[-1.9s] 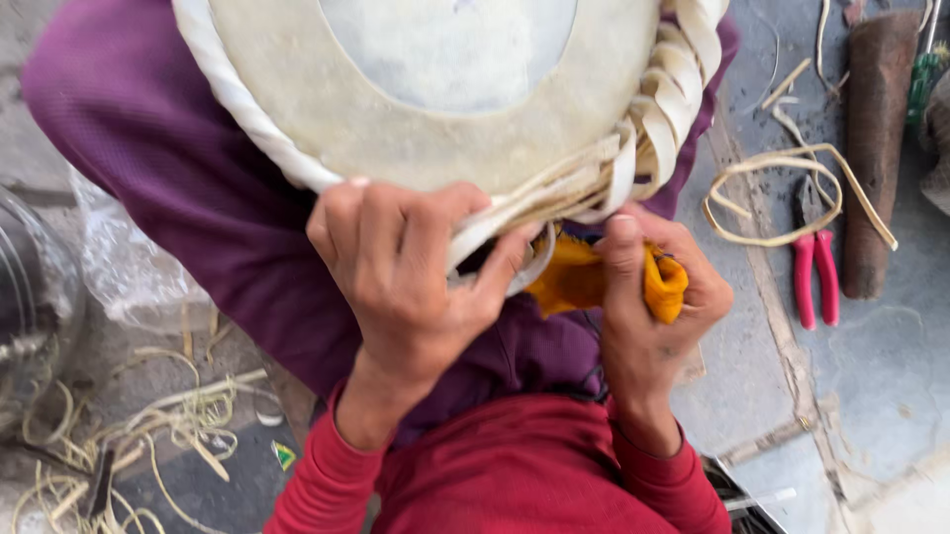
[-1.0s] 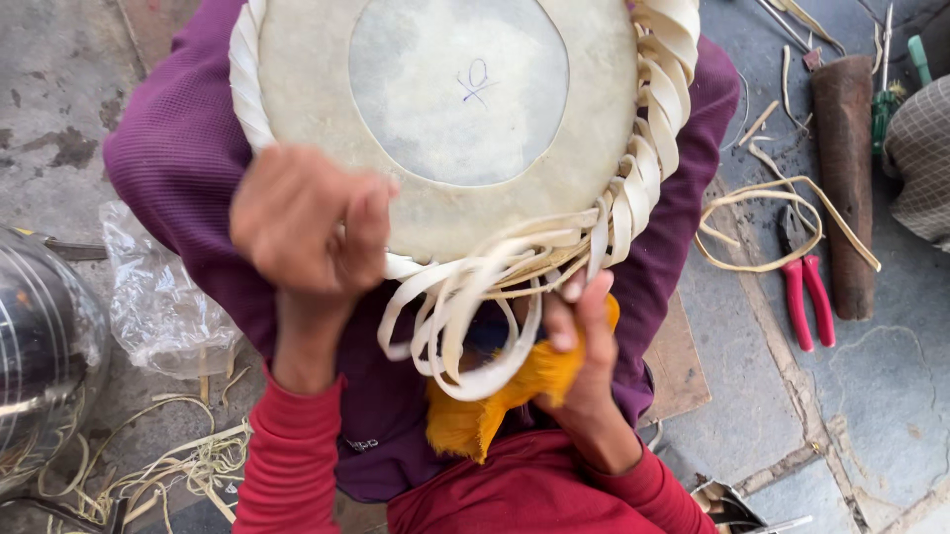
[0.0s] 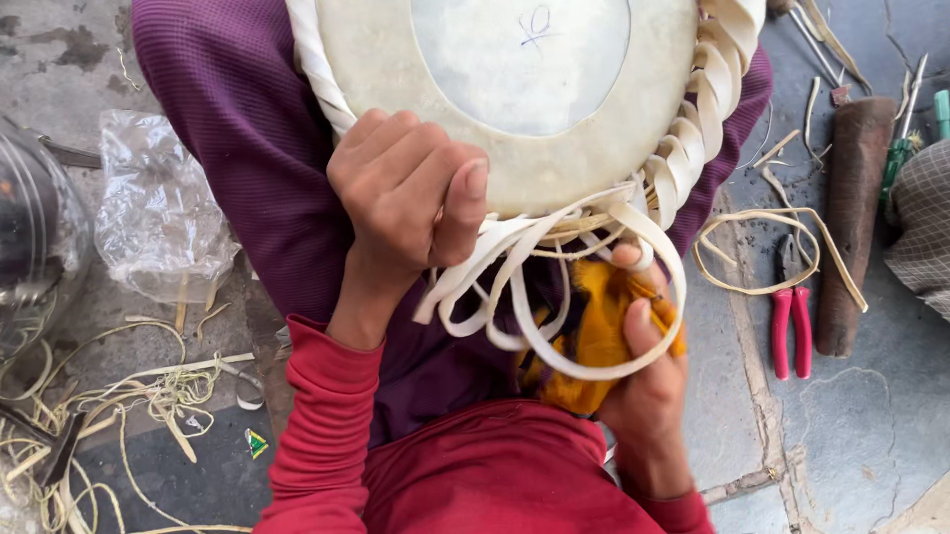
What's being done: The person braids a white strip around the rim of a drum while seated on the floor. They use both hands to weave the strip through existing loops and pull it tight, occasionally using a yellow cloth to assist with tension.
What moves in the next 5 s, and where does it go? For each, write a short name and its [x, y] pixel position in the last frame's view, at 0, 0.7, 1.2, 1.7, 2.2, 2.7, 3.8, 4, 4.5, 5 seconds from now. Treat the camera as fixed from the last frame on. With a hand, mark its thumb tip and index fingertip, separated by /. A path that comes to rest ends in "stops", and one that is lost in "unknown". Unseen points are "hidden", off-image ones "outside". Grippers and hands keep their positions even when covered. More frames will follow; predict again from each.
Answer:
drum with cream hide head: [520, 82] [518, 114] [517, 117] [517, 117] [517, 117] [548, 115] [546, 155] [522, 145] [499, 138] [499, 138]
white rawhide strip: [542, 274] [541, 291] [534, 266] [498, 279] [489, 291] [557, 281] [615, 325] [558, 287] [549, 279] [548, 286]
yellow cloth: [594, 329] [603, 353] [612, 302] [556, 314] [568, 331] [669, 369] [699, 459] [655, 406] [631, 326] [610, 327]
left hand: [470, 166]/[462, 182] [446, 210]/[450, 225] [480, 251]/[463, 246] [471, 328]/[437, 294] [441, 335]/[388, 286] [527, 370]/[498, 342] [568, 260]/[549, 241] [509, 292]/[496, 309] [571, 333]/[581, 320] [547, 300]/[548, 283]
right hand: [637, 303]/[618, 266] [634, 277]/[610, 300] [652, 242]/[651, 230] [610, 280]/[607, 268] [630, 262]/[605, 286] [748, 285]/[711, 290] [712, 327]/[699, 343] [692, 350]/[667, 322] [636, 292]/[654, 282] [604, 299]/[634, 298]

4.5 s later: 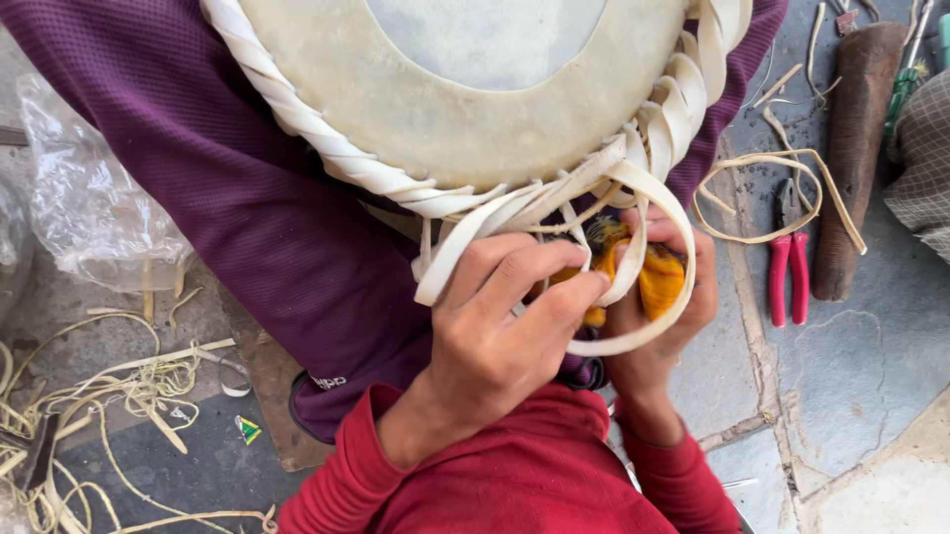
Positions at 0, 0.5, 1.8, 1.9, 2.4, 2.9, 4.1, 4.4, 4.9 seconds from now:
drum with cream hide head: [482, 71] [482, 71] [520, 79] [526, 81] [509, 50] [492, 48] [539, 76] [542, 76] [492, 48]
white rawhide strip: [542, 237] [542, 245] [551, 276] [565, 263] [557, 223] [564, 231] [587, 257] [588, 255] [577, 233]
yellow cloth: [631, 282] [608, 285] [592, 319] [660, 395] [670, 274] [584, 257] [616, 348] [617, 361] [761, 308]
left hand: [570, 296]/[581, 281] [542, 262]/[542, 243] [441, 207]/[446, 160] [456, 187]/[450, 147] [457, 220]/[455, 211] [473, 213]/[458, 208] [517, 254]/[489, 226] [525, 254]/[500, 227] [532, 194]/[528, 183]
right hand: [635, 245]/[654, 234] [601, 256]/[633, 252] [663, 239]/[639, 249] [718, 297]/[706, 328] [752, 271]/[736, 251] [574, 233]/[582, 206] [638, 255]/[642, 304] [636, 288]/[631, 329] [822, 326]/[809, 303]

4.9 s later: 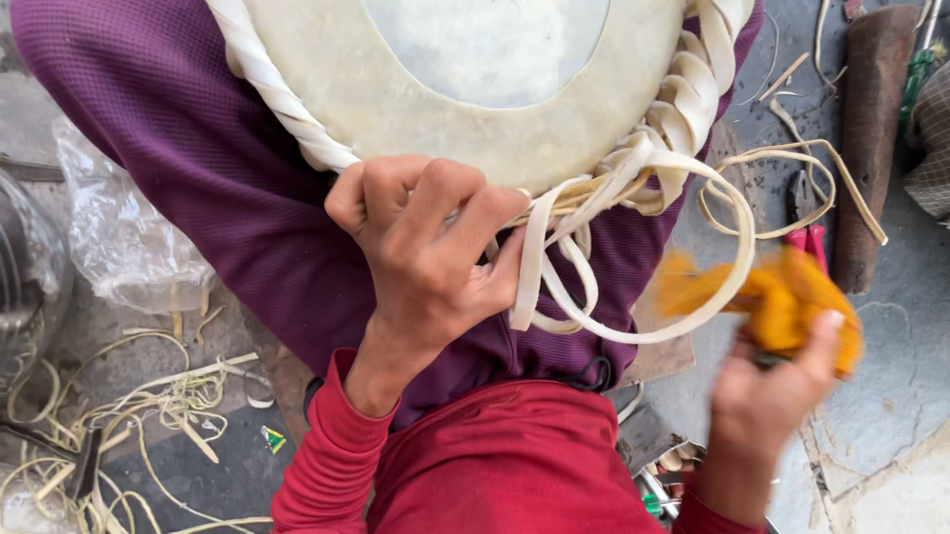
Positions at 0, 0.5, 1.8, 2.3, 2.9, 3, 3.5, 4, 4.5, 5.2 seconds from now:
drum with cream hide head: [482, 74] [505, 87] [537, 45] [608, 75] [604, 92] [601, 93] [560, 41] [566, 82] stops
white rawhide strip: [572, 245] [545, 252] [528, 279] [613, 242] [652, 258] [649, 265] [554, 290] [539, 286] [528, 317] [502, 346]
yellow cloth: [772, 304] hidden [517, 308] [619, 313] [639, 334] [636, 338] [571, 297] [586, 318] [574, 350] [557, 371]
left hand: [528, 209]/[522, 200] [501, 334]/[470, 321] [398, 254]/[366, 185] [466, 253]/[455, 236] [494, 254]/[465, 247] [499, 252]/[460, 247] [431, 258]/[395, 232] [519, 377]/[545, 325] [499, 392]/[522, 341] [478, 426]/[504, 370]
right hand: [834, 321]/[821, 297] [942, 404]/outside [460, 330]/[452, 303] [620, 295]/[599, 320] [678, 318]/[649, 357] [683, 326]/[653, 365] [556, 313]/[525, 299] [568, 339]/[556, 331] [554, 358]/[543, 372] [534, 380]/[532, 396]

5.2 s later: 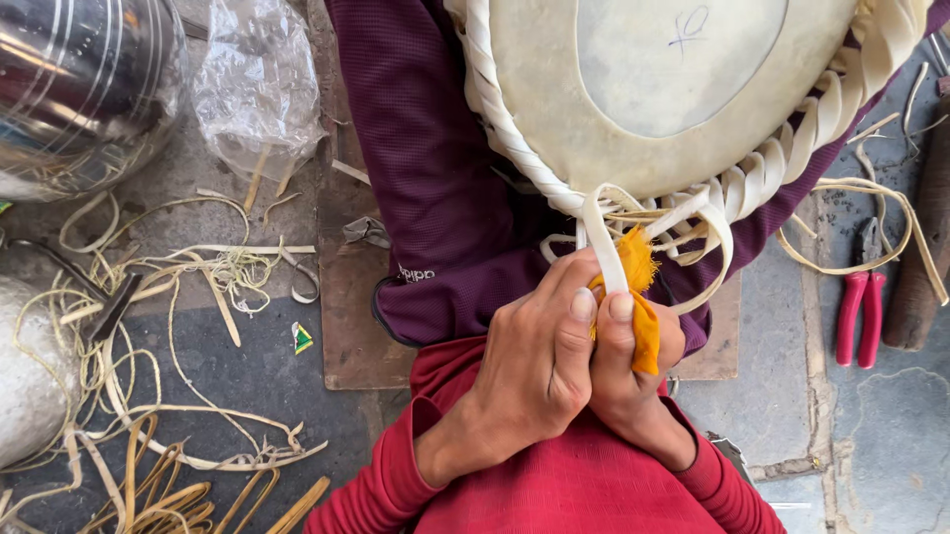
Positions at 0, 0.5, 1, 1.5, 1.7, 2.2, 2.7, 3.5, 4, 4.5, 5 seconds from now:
drum with cream hide head: [675, 82] [684, 9] outside outside outside outside outside outside outside outside outside
white rawhide strip: [603, 245] [632, 183] [760, 150] [745, 113] [756, 98] [622, 119] outside [617, 129] [607, 157] [628, 175] [585, 200]
yellow cloth: [638, 297] [606, 210] [679, 153] [663, 156] [682, 134] [883, 226] [692, 235] [679, 183] [669, 221] [727, 258] [645, 237]
left hand: [582, 290]/[608, 256] [519, 76]/[487, 51] outside outside outside [657, 226]/[642, 170] [817, 54]/outside [646, 96]/[648, 47] [653, 112]/[646, 52] [630, 189]/[593, 149] [537, 17]/[528, 69]
right hand: [616, 297]/[600, 325] [658, 223]/[600, 260] [766, 216]/[671, 201] [781, 178]/[680, 192] [807, 160]/[707, 167] [913, 167]/[910, 164] [680, 207]/[716, 185] [704, 151]/[689, 140] [702, 182]/[651, 182] [756, 174]/[726, 205] [671, 208]/[650, 207]

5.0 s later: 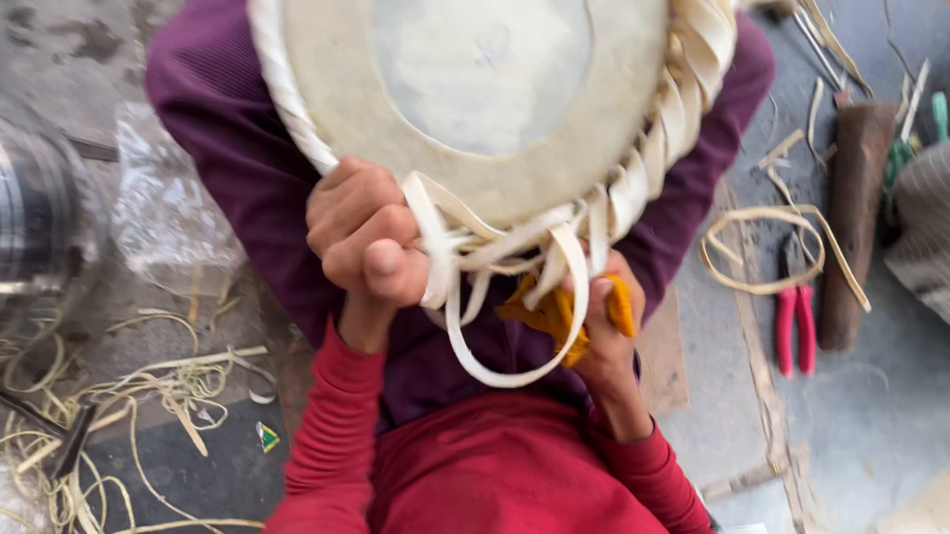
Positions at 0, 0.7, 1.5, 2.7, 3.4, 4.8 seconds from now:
drum with cream hide head: [482, 92] [569, 54] [550, 72] [546, 100] [566, 128] [558, 88]
white rawhide strip: [512, 282] [572, 261] [542, 264] [586, 283] [663, 279] [665, 239]
yellow cloth: [572, 311] [684, 318] [609, 286] [632, 302] [824, 373] [714, 298]
left hand: [385, 243]/[409, 234] [492, 211]/[485, 210] [429, 168]/[435, 186] [469, 241]/[464, 248] [526, 216]/[523, 204] [517, 219]/[500, 174]
right hand: [590, 284]/[574, 280] [733, 253]/[708, 263] [640, 254]/[616, 272] [593, 334]/[598, 317] [813, 316]/[807, 360] [813, 282]/[752, 309]

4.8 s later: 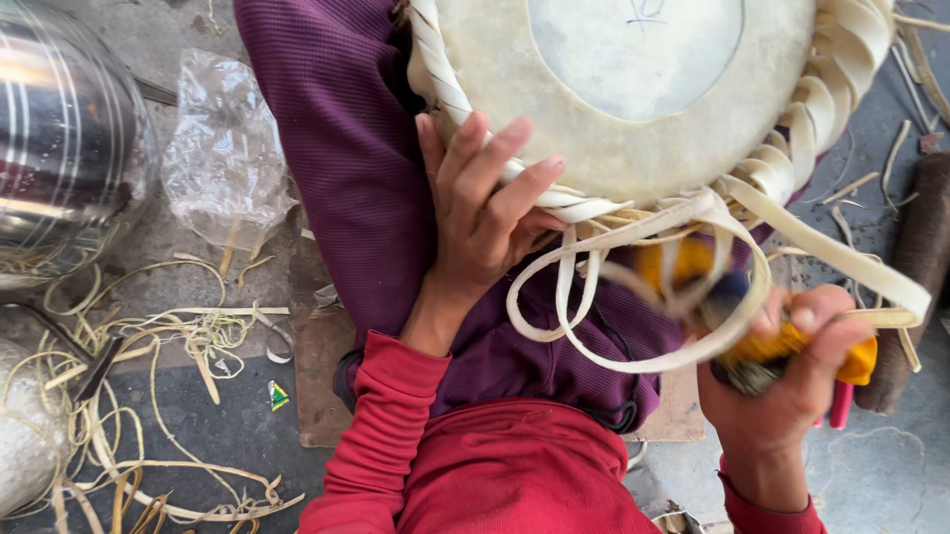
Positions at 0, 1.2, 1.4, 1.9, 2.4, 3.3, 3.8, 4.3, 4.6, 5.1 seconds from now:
drum with cream hide head: [635, 82] [621, 137] [621, 137] [621, 137] [621, 137] [670, 135] [716, 166] [704, 208] [675, 174] [655, 126]
white rawhide strip: [712, 260] [660, 317] [634, 303] [562, 319] [656, 354] [698, 266] [739, 287] [770, 321] [721, 305] [648, 295]
yellow cloth: [757, 329] [710, 420] [691, 371] [753, 357] [615, 357] [674, 360] [732, 387] [732, 425] [689, 405] [628, 354]
left hand: [563, 216]/[553, 166] [629, 432]/[635, 413] [605, 424]/[622, 394] [539, 502]/[502, 432] outside [513, 225]/[534, 198] [559, 223]/[564, 242] [569, 228]/[562, 249] [539, 278]/[529, 226] [545, 265]/[579, 226]
right hand: [872, 329]/[798, 347] [785, 417]/[724, 378] [656, 362]/[640, 350] [748, 360]/[778, 343] [593, 359]/[618, 318] [658, 354]/[632, 337] [729, 379]/[702, 376] [730, 412]/[706, 420] [681, 394]/[654, 380] [643, 365]/[617, 370]

